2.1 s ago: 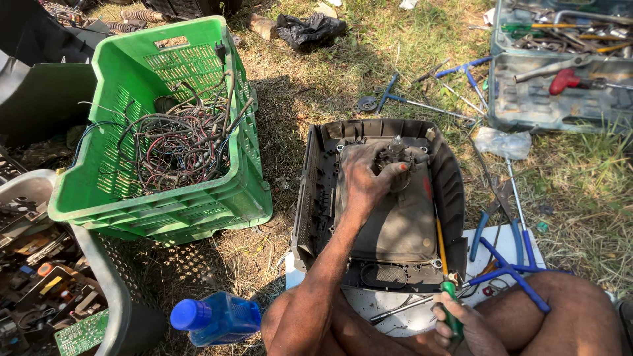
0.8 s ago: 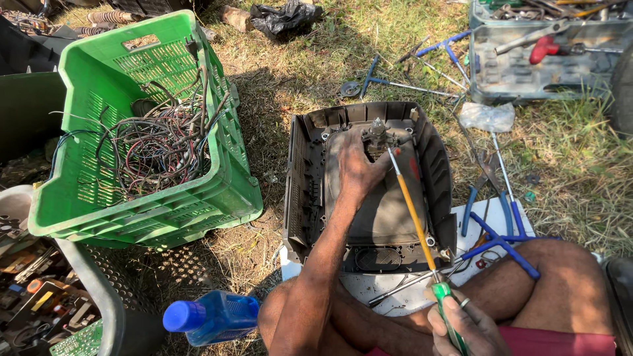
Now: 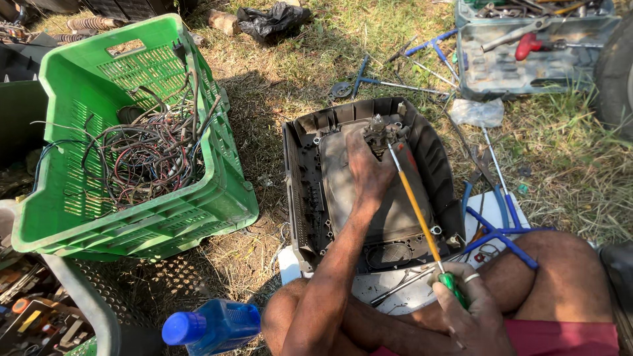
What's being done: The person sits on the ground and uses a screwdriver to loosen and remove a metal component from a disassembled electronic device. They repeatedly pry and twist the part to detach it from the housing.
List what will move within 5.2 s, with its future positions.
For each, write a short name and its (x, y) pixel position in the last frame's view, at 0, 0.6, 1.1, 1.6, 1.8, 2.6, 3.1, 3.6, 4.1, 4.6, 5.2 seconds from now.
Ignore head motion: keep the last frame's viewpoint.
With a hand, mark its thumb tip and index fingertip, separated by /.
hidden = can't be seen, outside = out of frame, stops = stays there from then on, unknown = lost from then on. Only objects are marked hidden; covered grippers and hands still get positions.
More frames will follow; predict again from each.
long screwdriver with green handle and yellow shaft: (427, 235) (420, 238) (418, 240) (427, 242) (423, 240) (433, 240) (431, 242) (419, 243) (437, 242) (442, 244) (438, 240)
left hand: (399, 144)/(370, 127) (386, 147)/(358, 130) (407, 178)/(413, 182) (420, 186)/(410, 204) (421, 191)/(411, 211) (423, 192)/(428, 197) (422, 189)/(421, 200) (418, 187)/(409, 202) (430, 189)/(431, 184) (424, 193)/(432, 184) (424, 182)/(428, 181)
right hand: (442, 286)/(443, 267) (429, 285)/(434, 282) (430, 282)/(426, 277) (437, 301)/(433, 295) (434, 299)/(430, 291) (461, 286)/(437, 276) (450, 284)/(437, 279) (425, 293)/(427, 288) (445, 287)/(442, 280) (460, 279)/(438, 275) (450, 262)/(436, 265)

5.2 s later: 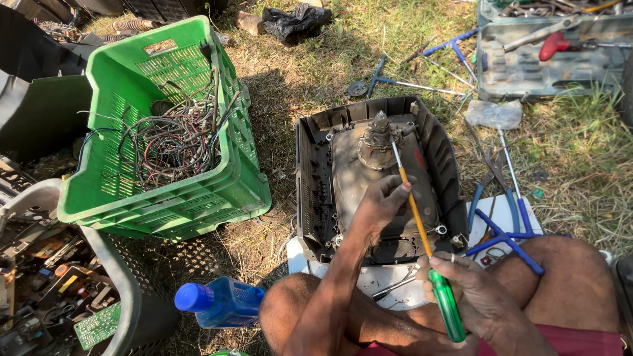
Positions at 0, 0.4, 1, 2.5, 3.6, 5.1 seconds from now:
left hand: (412, 181)/(418, 181) (405, 182)/(416, 186) (408, 181)/(414, 190) (402, 175)/(416, 177) (409, 179)/(418, 184) (400, 175)/(411, 175)
right hand: (435, 260)/(423, 262) (444, 249)/(428, 250) (430, 231)/(417, 230) (428, 222)/(413, 225) (427, 226)/(415, 230) (449, 260)/(413, 259)

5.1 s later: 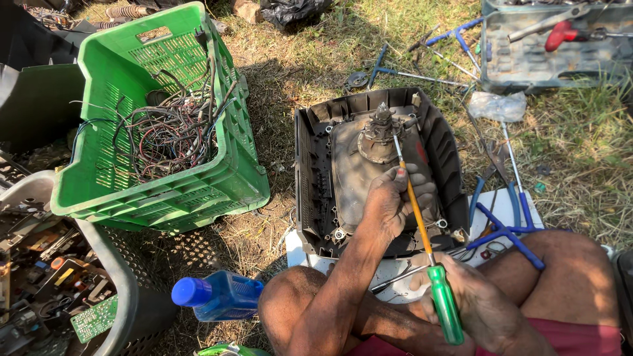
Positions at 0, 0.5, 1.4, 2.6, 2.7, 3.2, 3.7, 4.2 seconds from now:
long screwdriver with green handle and yellow shaft: (424, 235) (435, 236) (439, 237) (444, 234) (446, 231) (440, 237) (442, 234) (432, 231)
left hand: (401, 169)/(412, 170) (414, 170)/(423, 170) (413, 171)/(424, 173) (416, 172)/(425, 172) (417, 173)/(425, 173) (429, 177)/(421, 194) (421, 176)/(432, 179) (431, 194)/(435, 205)
right hand: (451, 258)/(414, 256) (447, 286)/(438, 281) (523, 320)/(496, 315) (514, 266)/(497, 233) (499, 259)/(460, 238) (455, 280)/(440, 276) (492, 308)/(447, 301) (460, 301)/(448, 303)

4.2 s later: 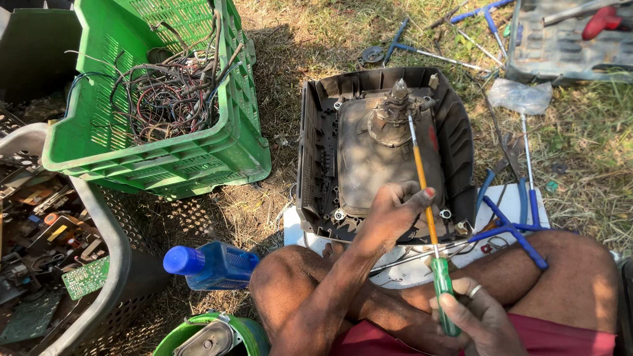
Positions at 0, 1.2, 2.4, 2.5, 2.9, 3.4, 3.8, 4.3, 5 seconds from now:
left hand: (436, 188)/(438, 200) (409, 153)/(424, 155) (420, 171)/(431, 168) (438, 183)/(432, 194) (418, 175)/(426, 177) (424, 178)/(431, 179) (415, 172)/(432, 166) (411, 167)/(423, 170) (414, 162)/(430, 167)
right hand: (450, 298)/(438, 299) (444, 288)/(435, 271) (441, 308)/(438, 298) (435, 300)/(443, 296) (466, 312)/(425, 295) (440, 305)/(423, 289) (473, 318)/(433, 301) (462, 290)/(430, 292) (444, 278)/(425, 273)

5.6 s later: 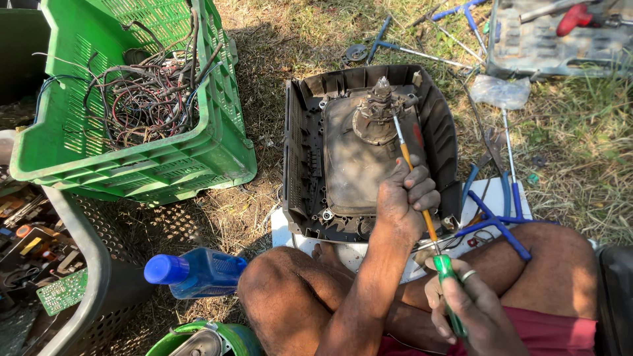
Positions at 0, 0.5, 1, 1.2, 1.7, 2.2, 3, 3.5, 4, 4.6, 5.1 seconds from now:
long screwdriver with green handle and yellow shaft: (429, 223) (430, 224) (430, 225) (426, 224) (430, 224) (427, 225) (427, 226) (449, 227) (448, 222) (428, 220) (438, 226)
left hand: (398, 155)/(412, 159) (401, 154)/(415, 155) (401, 152)/(413, 155) (397, 155)/(413, 155) (404, 158)/(417, 157) (400, 156)/(412, 155) (402, 154)/(417, 150) (398, 125)/(374, 84) (403, 110)/(374, 86) (399, 102)/(373, 86) (395, 112)/(368, 88)
right hand: (455, 281)/(428, 261) (458, 280)/(420, 268) (460, 276)/(423, 276) (439, 278)/(419, 272) (452, 287)/(420, 282) (445, 287)/(424, 269) (456, 304)/(432, 290) (436, 284)/(426, 270) (434, 285)/(427, 274) (427, 292)/(428, 277) (456, 184)/(447, 174)

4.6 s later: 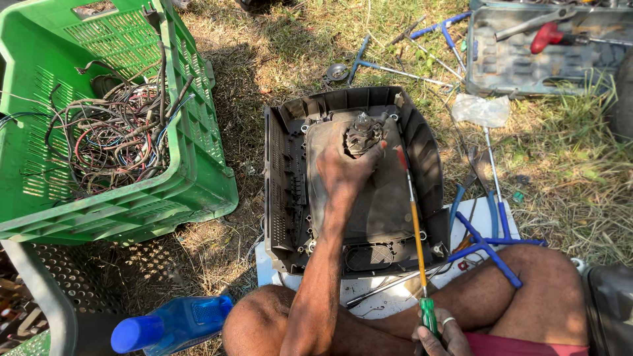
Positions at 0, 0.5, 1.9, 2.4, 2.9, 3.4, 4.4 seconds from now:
long screwdriver with green handle and yellow shaft: (419, 251) (431, 267) stops
dusty grey CRT picture tube with neck coil: (363, 178) (359, 180) (361, 168) (365, 169) (371, 176) (372, 177) (375, 169)
left hand: (384, 143)/(356, 126) (381, 153)/(351, 126) (373, 143)/(351, 117) (373, 138)/(346, 105) (370, 133)/(362, 118) (357, 130)/(358, 120) (382, 130)/(370, 105)
right hand: (422, 328)/(422, 310) (447, 226)/(437, 212) (399, 94)/(389, 110) (401, 101)/(396, 98) (392, 123)/(391, 114) (391, 119)/(396, 119) (398, 118)/(395, 111)

